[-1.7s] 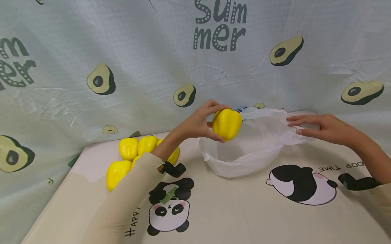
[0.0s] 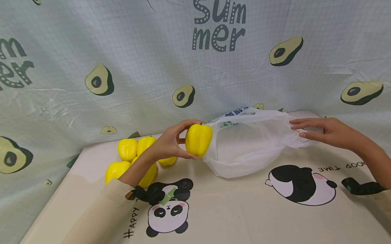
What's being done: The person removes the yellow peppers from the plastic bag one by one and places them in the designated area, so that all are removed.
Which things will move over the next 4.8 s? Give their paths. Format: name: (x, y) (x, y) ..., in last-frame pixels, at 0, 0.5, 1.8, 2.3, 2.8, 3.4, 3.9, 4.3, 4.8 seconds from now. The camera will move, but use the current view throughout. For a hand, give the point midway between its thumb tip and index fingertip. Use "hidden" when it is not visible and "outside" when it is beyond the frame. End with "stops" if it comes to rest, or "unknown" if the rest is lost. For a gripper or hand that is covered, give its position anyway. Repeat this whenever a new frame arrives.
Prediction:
yellow bell pepper: (199, 140) (192, 142) (162, 156) (162, 162) (161, 169) (164, 174) (168, 174) (170, 165) (169, 165)
left hand: (197, 140) (189, 142) (159, 157) (159, 162) (158, 170) (162, 175) (165, 174) (166, 165) (164, 165)

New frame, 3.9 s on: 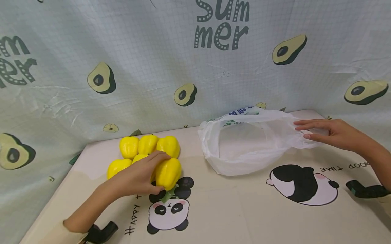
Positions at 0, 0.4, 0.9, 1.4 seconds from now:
yellow bell pepper: (168, 174) (171, 164) stops
left hand: (165, 173) (166, 165) stops

